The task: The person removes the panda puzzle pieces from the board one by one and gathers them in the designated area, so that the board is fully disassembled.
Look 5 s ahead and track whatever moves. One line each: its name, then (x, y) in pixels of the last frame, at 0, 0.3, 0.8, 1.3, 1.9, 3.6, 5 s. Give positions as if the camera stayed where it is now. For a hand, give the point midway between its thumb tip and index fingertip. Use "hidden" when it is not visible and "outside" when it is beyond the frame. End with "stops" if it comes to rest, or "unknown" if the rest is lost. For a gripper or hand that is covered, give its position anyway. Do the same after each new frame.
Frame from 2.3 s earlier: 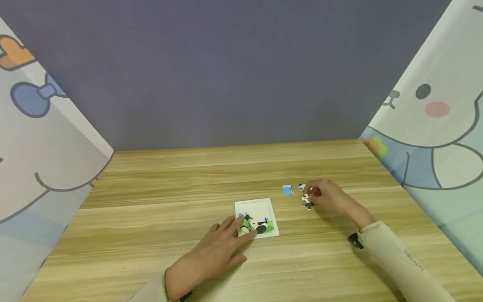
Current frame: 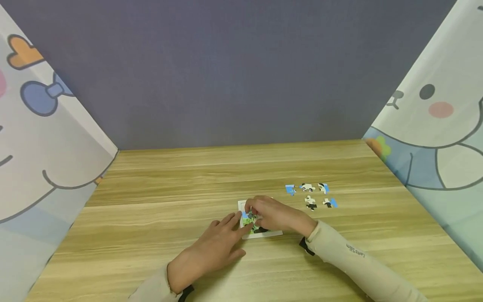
blue, green and black puzzle piece: (248, 217) (248, 217) (248, 217) (250, 215) (250, 209) (293, 201) (296, 203)
right hand: (250, 224) (250, 224) (249, 218) (254, 216) (253, 212) (298, 201) (290, 204)

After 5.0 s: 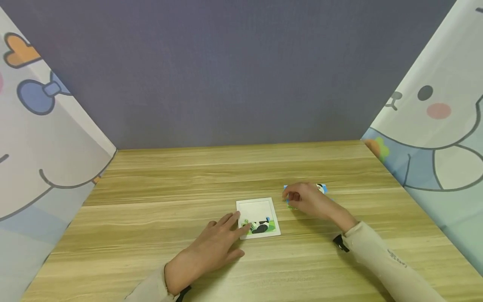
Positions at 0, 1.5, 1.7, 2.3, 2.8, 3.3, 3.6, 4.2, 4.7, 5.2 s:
green corner puzzle piece with blue tab: (270, 226) (271, 226) (271, 225) (271, 225) (271, 225) (272, 226) (274, 225) (311, 224) (334, 221) (337, 225)
right hand: (288, 204) (271, 230) (270, 230) (271, 230) (271, 227) (272, 226) (277, 225) (312, 221) (337, 218) (341, 223)

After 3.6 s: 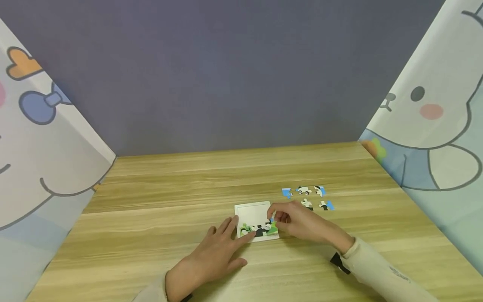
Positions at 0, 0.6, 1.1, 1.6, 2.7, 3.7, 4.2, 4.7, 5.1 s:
green corner puzzle piece with blue tab: (272, 227) (308, 225) (331, 222) (335, 226) stops
right hand: (274, 227) (309, 223) (334, 219) (338, 224) (337, 225) (290, 217) (258, 231) (257, 236) (257, 235)

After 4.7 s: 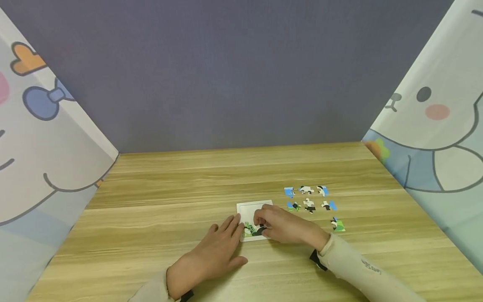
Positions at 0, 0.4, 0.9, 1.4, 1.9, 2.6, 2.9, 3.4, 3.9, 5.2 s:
black, white and green puzzle piece: (258, 230) (258, 230) (257, 229) (264, 226) (288, 218) (311, 214) (310, 219) (311, 222) (311, 222) hidden
right hand: (259, 235) (259, 234) (260, 233) (268, 229) (291, 221) (317, 216) (315, 220) (315, 223) (315, 223) (274, 222)

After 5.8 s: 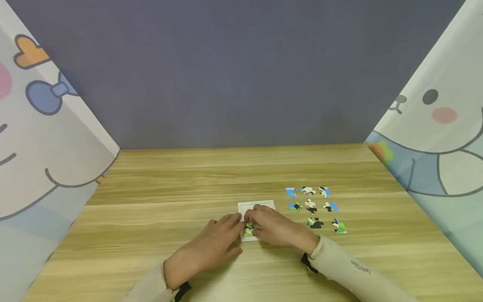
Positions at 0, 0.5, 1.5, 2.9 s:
green and white corner puzzle piece: (248, 231) (246, 232) (246, 232) (297, 216)
right hand: (248, 232) (247, 234) (248, 232) (298, 214)

